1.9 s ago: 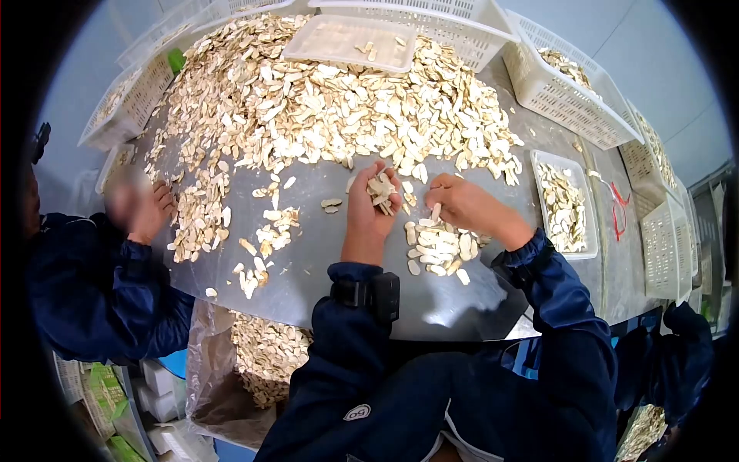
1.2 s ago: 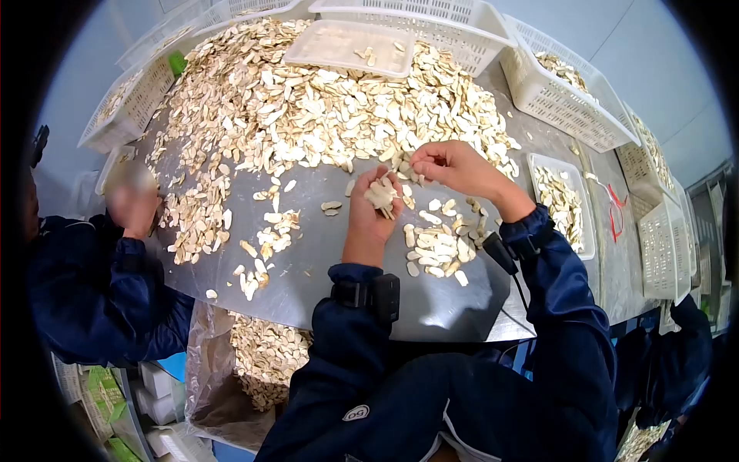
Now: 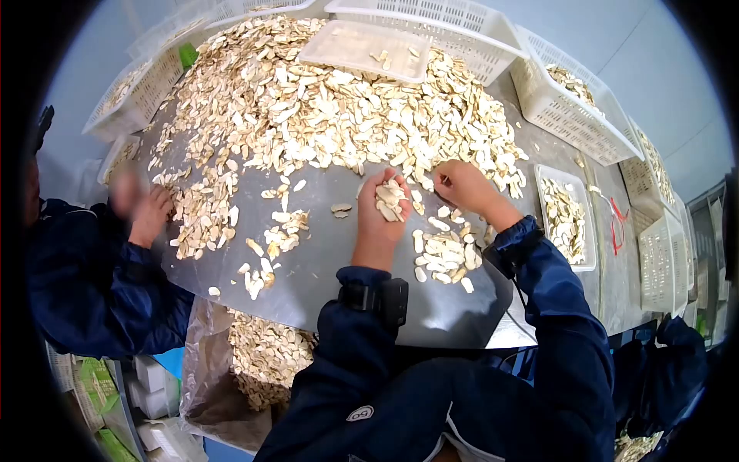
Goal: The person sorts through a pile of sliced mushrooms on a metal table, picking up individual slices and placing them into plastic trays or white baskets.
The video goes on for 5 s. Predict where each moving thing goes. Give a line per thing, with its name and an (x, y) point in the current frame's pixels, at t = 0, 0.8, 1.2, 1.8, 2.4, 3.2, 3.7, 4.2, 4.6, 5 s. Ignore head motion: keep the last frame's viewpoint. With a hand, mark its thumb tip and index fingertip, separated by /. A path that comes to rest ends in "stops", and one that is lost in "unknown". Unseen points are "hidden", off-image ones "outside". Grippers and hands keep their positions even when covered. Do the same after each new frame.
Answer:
handful of mushroom slices: (390, 200) (392, 200) (392, 200) (389, 198) (377, 195) (376, 194) (385, 196) (387, 196) (387, 194) (381, 201)
oval mushroom slice: (442, 179) (414, 176) (393, 194) hidden hidden hidden hidden hidden hidden hidden
oval mushroom slice: hidden hidden hidden hidden (415, 184) (411, 179) (394, 169) (399, 164) (394, 174) hidden
left hand: (382, 174)/(388, 172) (383, 174)/(390, 174) (384, 174)/(391, 172) (376, 174)/(387, 169) (362, 172)/(372, 167) (359, 173)/(369, 166) (373, 171)/(384, 166) (375, 170)/(386, 167) (377, 171)/(387, 166) (375, 178)/(395, 176)
right hand: (439, 185)/(440, 183) (427, 169)/(424, 176) (433, 177)/(440, 179) (425, 177)/(423, 175) (421, 185)/(418, 183) (412, 185)/(418, 183) (401, 170)/(402, 173) (409, 162)/(404, 160) (417, 169)/(412, 167) (513, 235)/(505, 227)

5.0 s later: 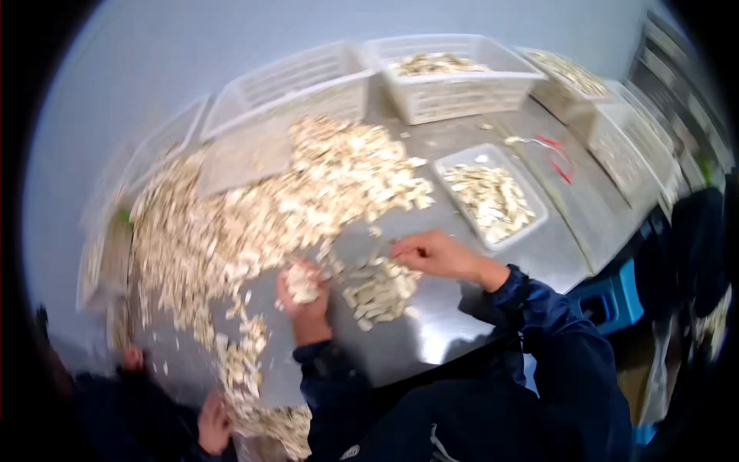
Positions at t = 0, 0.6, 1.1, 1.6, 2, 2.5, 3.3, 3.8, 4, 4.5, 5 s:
handful of mushroom slices: (301, 283) (384, 226) (495, 182) hidden hidden hidden hidden hidden hidden hidden hidden
small pile of mushroom slices: (381, 292) (381, 292) (381, 292) (381, 292) (381, 292) (381, 292) (381, 292) (381, 292) (381, 292) (370, 282) (277, 348)
left hand: (285, 269)/(299, 259) (375, 202)/(390, 200) (459, 142)/(463, 151) (501, 178)/(502, 167) (501, 180)/(503, 168) (493, 163)/(489, 156) (387, 262)/(385, 247) (359, 329)/(348, 311) (384, 319)/(374, 301) (426, 252)/(419, 236) (332, 313)/(317, 301)
right hand: (408, 256)/(400, 253) (458, 239)/(454, 236) (473, 221)/(473, 219) (494, 212)/(493, 205) (504, 206)/(505, 198) (502, 208)/(503, 201) (470, 220)/(465, 213) (431, 261)/(422, 241) (426, 243)/(419, 237) (446, 224)/(439, 222) (442, 230)/(435, 229)

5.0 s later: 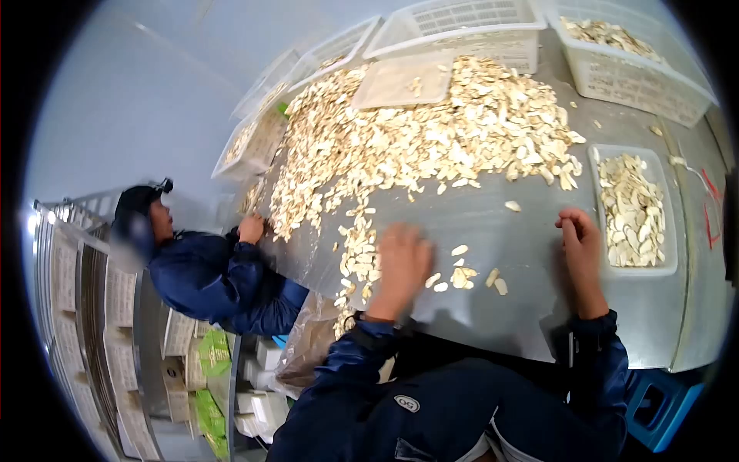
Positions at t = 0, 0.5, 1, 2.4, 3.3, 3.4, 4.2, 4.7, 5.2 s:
heap of mushroom slices: hidden hidden (372, 169) (492, 228) (501, 230) stops
small bunch of mushroom slices: hidden hidden hidden hidden (451, 184) (457, 182) (464, 180) (479, 183) (456, 178)
left hand: (429, 249)/(422, 233) (411, 260)/(411, 250) (371, 168)/(358, 163) (462, 196)/(467, 185) (463, 187)/(461, 182) (462, 187)/(460, 180) (482, 183)/(475, 186) (491, 186)/(482, 184) (469, 177)/(464, 182)
right hand: (567, 221)/(561, 216) (565, 223)/(560, 218) (564, 225)/(557, 221) (544, 241)/(541, 233) (550, 237)/(547, 232) stops

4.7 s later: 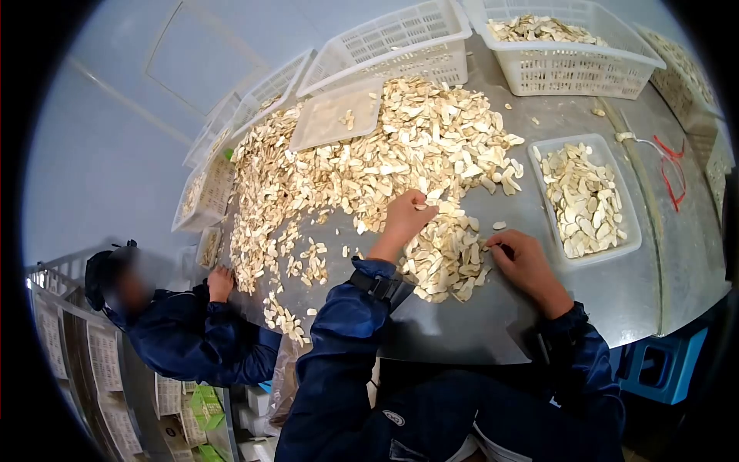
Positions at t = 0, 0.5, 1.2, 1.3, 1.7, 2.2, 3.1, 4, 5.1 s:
small bunch of mushroom slices: (420, 207) (396, 206) (388, 230) (385, 226) (382, 259) (394, 285) (419, 282) (451, 281) (459, 295)
left hand: (432, 207)/(424, 206) (409, 203)/(404, 209) (392, 209)/(396, 209) (386, 208)/(390, 207) (387, 240)/(388, 230) (411, 278)/(412, 278) (418, 268)/(428, 269) (449, 267)/(459, 262) (462, 271)/(476, 269)
right hand: (497, 249)/(494, 244) (498, 249)/(494, 245) (497, 250)/(494, 246) (497, 250)/(494, 246) (496, 251)/(493, 246) (496, 251)/(492, 246) (496, 251)/(492, 247) (466, 286)/(461, 269) (472, 281)/(467, 270)

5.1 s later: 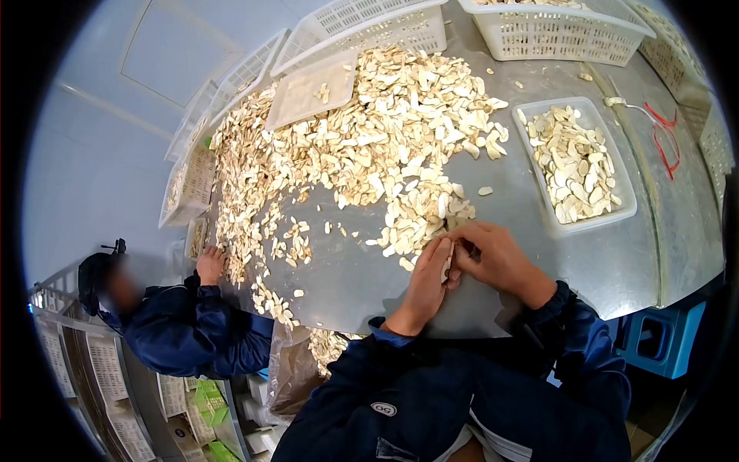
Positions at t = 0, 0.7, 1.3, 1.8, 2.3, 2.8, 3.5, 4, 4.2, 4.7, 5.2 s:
small bunch of mushroom slices: (446, 266) (379, 269) (382, 268) (372, 257) hidden hidden (343, 259) hidden hidden hidden (344, 266)
broad pale mushroom slice: hidden hidden hidden hidden hidden hidden hidden (380, 259) (381, 259) (385, 257) (393, 299)
left hand: (447, 240)/(462, 237) (394, 261)/(395, 255) (394, 264)/(393, 249) (382, 250)/(379, 253) (358, 253)/(358, 244) (376, 243)/(377, 236) (356, 249)/(357, 249) (377, 263)/(374, 255) (368, 260)/(366, 255) (374, 252)/(369, 246) (359, 258)/(361, 251)
right hand: (458, 250)/(452, 238) (465, 251)/(456, 244) (461, 259)/(457, 252) (460, 260)/(458, 251) (457, 252)/(458, 244) (471, 223)/(464, 216) (478, 212)/(475, 215) stops

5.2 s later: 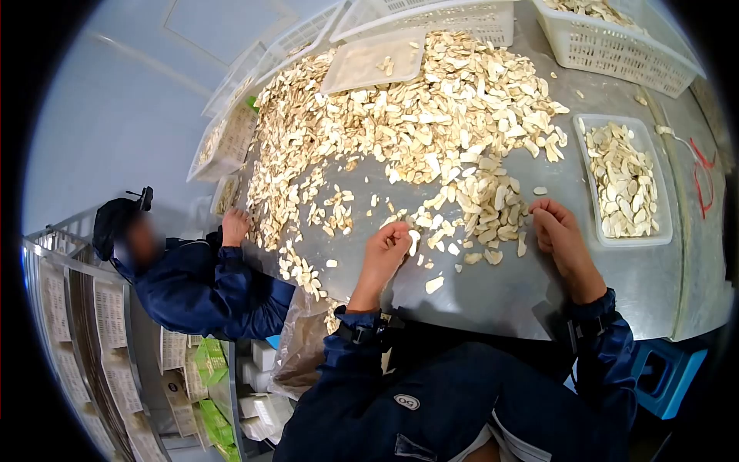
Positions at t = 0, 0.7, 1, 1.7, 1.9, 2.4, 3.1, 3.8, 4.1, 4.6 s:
small bunch of mushroom slices: (390, 241) (370, 241) (378, 236) (377, 236) (377, 236) (366, 250) (412, 228) (417, 200) (418, 207) (408, 221)
left hand: (408, 236)/(410, 229) (383, 234)/(382, 228) (388, 235)/(382, 227) (376, 231)/(384, 239) (373, 230)/(380, 235) (364, 227)/(369, 229) (421, 223)/(423, 216) (433, 200)/(425, 202) (432, 208)/(425, 207) (422, 221)/(418, 219)

